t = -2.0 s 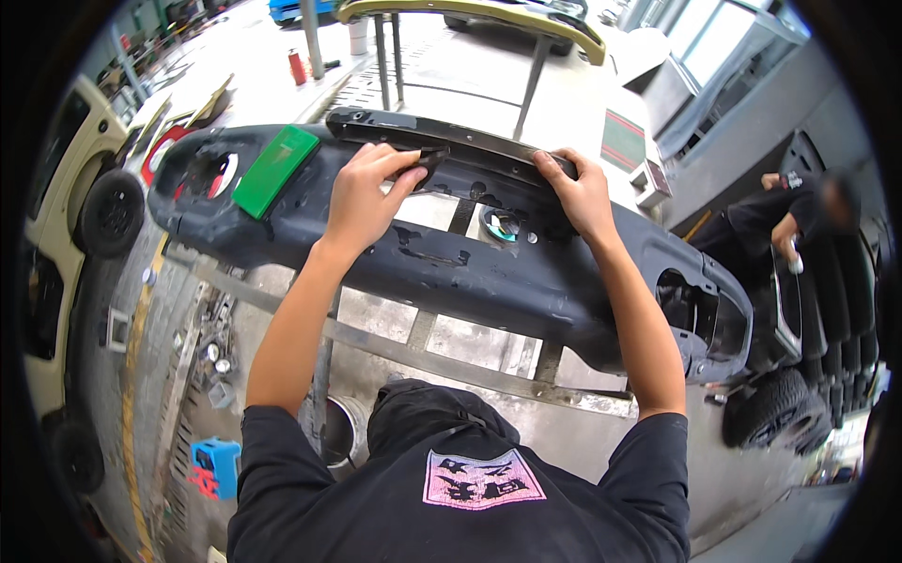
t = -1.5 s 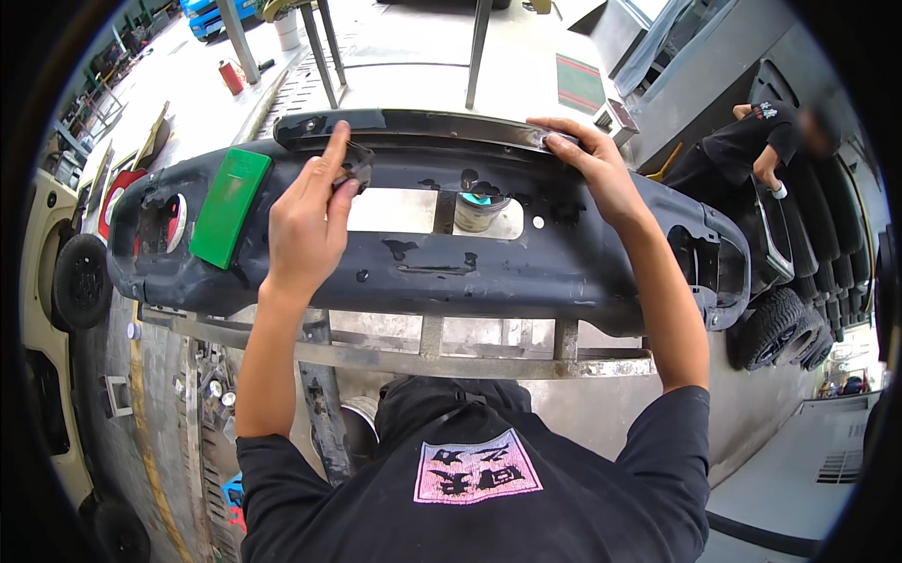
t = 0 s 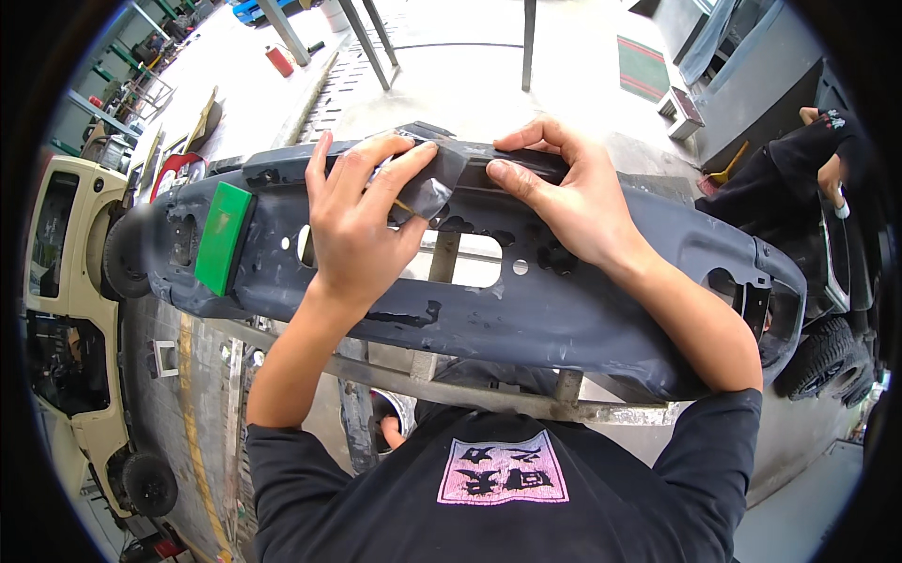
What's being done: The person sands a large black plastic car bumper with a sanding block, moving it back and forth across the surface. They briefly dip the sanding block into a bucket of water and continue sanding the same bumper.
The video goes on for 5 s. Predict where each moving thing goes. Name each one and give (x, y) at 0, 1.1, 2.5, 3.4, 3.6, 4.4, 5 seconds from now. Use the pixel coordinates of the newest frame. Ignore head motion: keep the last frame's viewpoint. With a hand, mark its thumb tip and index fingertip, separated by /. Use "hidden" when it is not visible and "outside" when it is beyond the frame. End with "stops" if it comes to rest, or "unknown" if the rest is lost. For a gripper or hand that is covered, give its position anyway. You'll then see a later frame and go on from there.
black sandpaper-wrapped sanding block: (427, 176) (440, 181) (445, 180) (464, 162) (519, 170) (521, 177) (524, 182)
left hand: (410, 196)/(427, 152) (417, 198)/(468, 178) (406, 191)/(468, 169) (454, 198)/(489, 183) (482, 197)/(521, 187) (477, 205)/(521, 204) (471, 204)/(517, 191)
right hand: (488, 173)/(500, 152) (521, 178)/(503, 141) (501, 184)/(497, 147) (534, 188)/(501, 142) (534, 180)/(512, 143) (540, 188)/(514, 143) (548, 180)/(515, 137)

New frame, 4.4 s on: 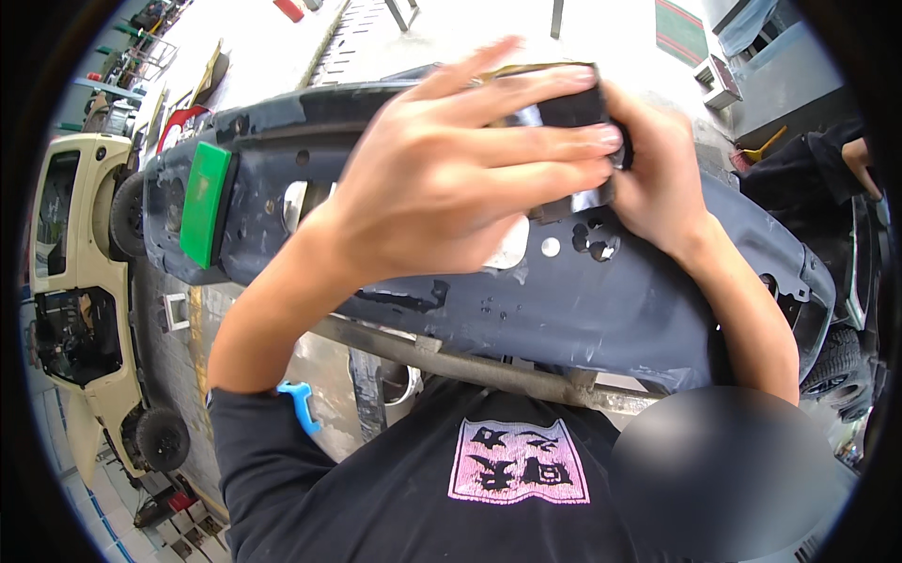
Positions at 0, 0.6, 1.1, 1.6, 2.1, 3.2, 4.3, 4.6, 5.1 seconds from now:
black sandpaper-wrapped sanding block: (564, 134) (568, 140) (582, 142) (525, 120) (504, 117) (528, 121) (557, 132) (595, 134) (479, 130)
left hand: (504, 164)/(561, 168) (495, 162)/(558, 152) (506, 167)/(573, 159) (448, 150)/(528, 131) (450, 138)/(527, 124) (482, 146)/(559, 135) (480, 151)/(541, 152) (555, 189)/(599, 176) (476, 182)/(511, 136)
right hand: (584, 148)/(555, 88) (594, 139)/(558, 81) (587, 140)/(559, 81) (591, 135)/(556, 82) (595, 134)/(559, 81) (589, 147)/(575, 98) (583, 150)/(566, 101) (595, 148)/(567, 97) (573, 139)/(568, 85)

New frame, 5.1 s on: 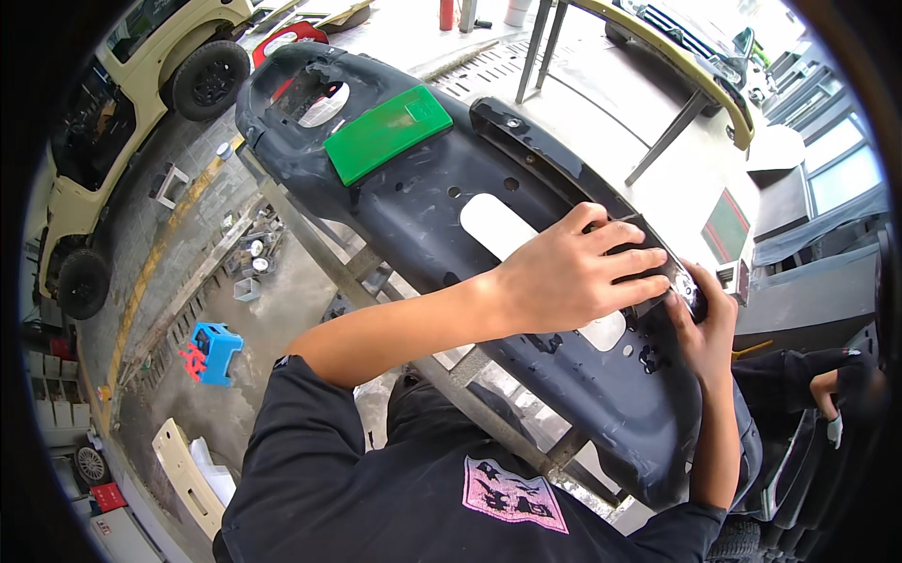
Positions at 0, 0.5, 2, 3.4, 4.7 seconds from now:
black sandpaper-wrapped sanding block: (641, 265) hidden (475, 123) (490, 122) (474, 111)
left hand: (618, 290)/(657, 280) (429, 213)/(451, 176) (472, 146)/(518, 124) (477, 153)/(534, 133) (488, 111)/(469, 105)
right hand: (666, 294)/(678, 261) (630, 243)/(638, 212) (547, 177)/(569, 150) (585, 180)/(587, 180) (548, 176)/(577, 174)

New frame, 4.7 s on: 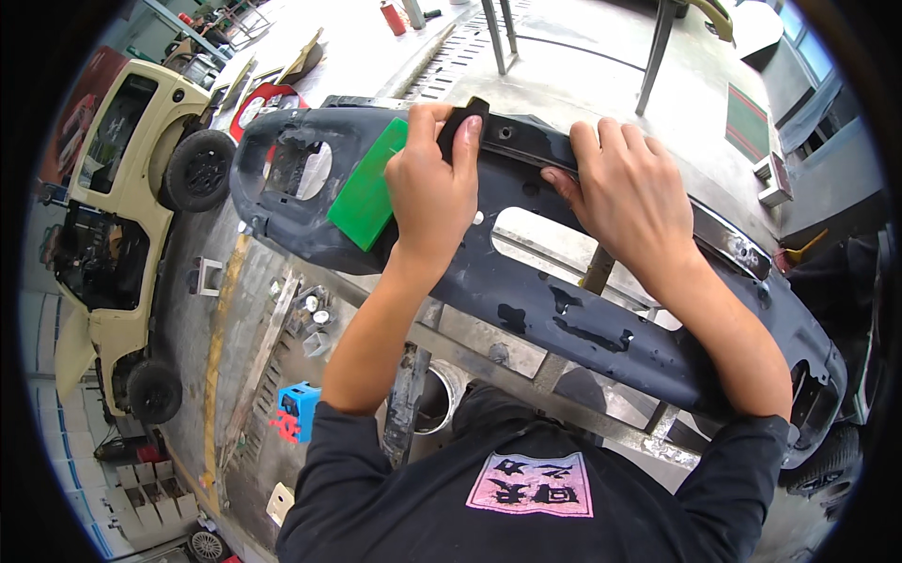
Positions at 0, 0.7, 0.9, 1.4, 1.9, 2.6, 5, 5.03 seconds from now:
black sandpaper-wrapped sanding block: (461, 124) (501, 123) (498, 124) (440, 115) (480, 121) (468, 135) (494, 98) (498, 104)
left hand: (475, 118)/(453, 119) (506, 117)/(487, 132) (491, 109)/(468, 127) (479, 120)/(458, 138) (482, 113)/(461, 125) (482, 155)/(486, 131) (462, 122)/(505, 133) (462, 124)/(502, 129)
right hand: (564, 162)/(593, 149) (549, 162)/(575, 138) (546, 160)/(575, 139) (546, 157)/(573, 138) (545, 161)/(571, 142) (552, 163)/(577, 144) (626, 182)/(612, 162) (629, 185)/(611, 161)

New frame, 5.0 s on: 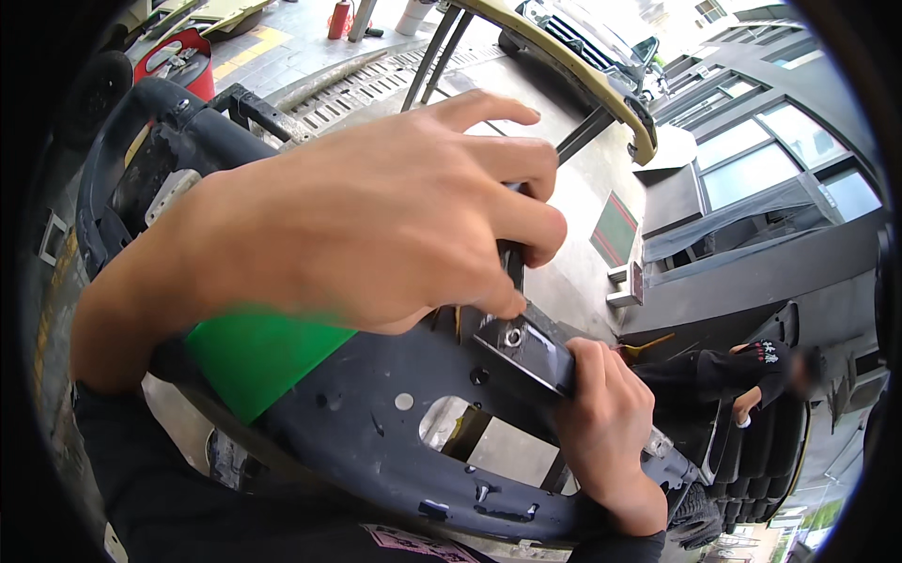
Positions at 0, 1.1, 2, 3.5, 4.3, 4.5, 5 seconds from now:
black sandpaper-wrapped sanding block: (503, 267) (493, 321) (501, 312) (486, 271) (482, 281) (483, 279) (493, 321)
left hand: (434, 267)/(494, 307) (426, 294)/(493, 338) (446, 322)/(490, 340) (424, 292)/(491, 337) (415, 291)/(479, 338) (418, 289)/(478, 330) (442, 323)/(502, 332)

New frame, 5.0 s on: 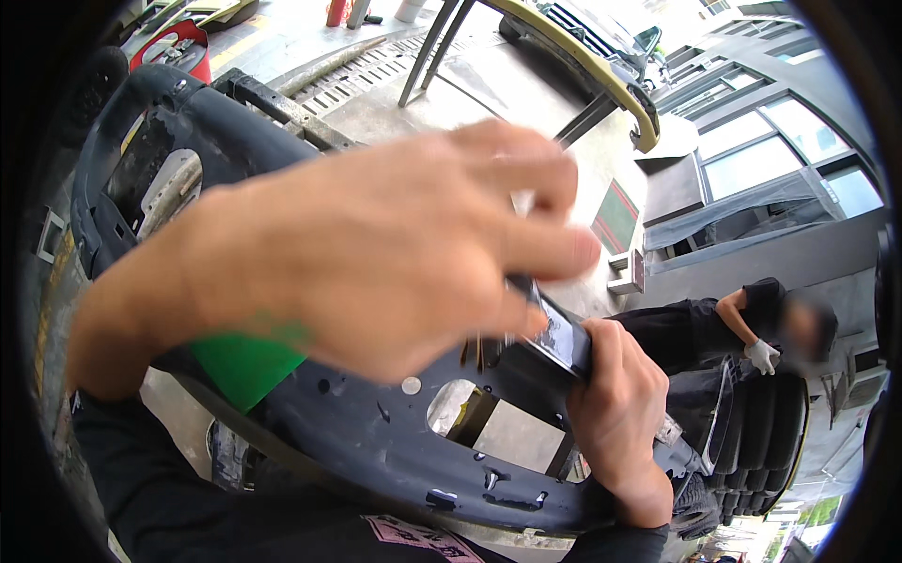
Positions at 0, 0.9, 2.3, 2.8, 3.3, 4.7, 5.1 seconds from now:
black sandpaper-wrapped sanding block: (505, 298) (512, 293) (471, 259) (477, 294) (457, 278) (440, 242) (461, 285)
left hand: (451, 302)/(515, 311) (477, 337)/(488, 334) (446, 273)/(473, 290) (452, 326)/(463, 354) (422, 273)/(437, 317) (418, 305)/(428, 324) (424, 326)/(435, 345)
right hand: (587, 356)/(588, 342) (583, 359)/(585, 345) (577, 359)/(581, 350) (563, 353)/(569, 348) (561, 349)/(568, 342) (552, 347)/(561, 338) (552, 357)/(561, 344)

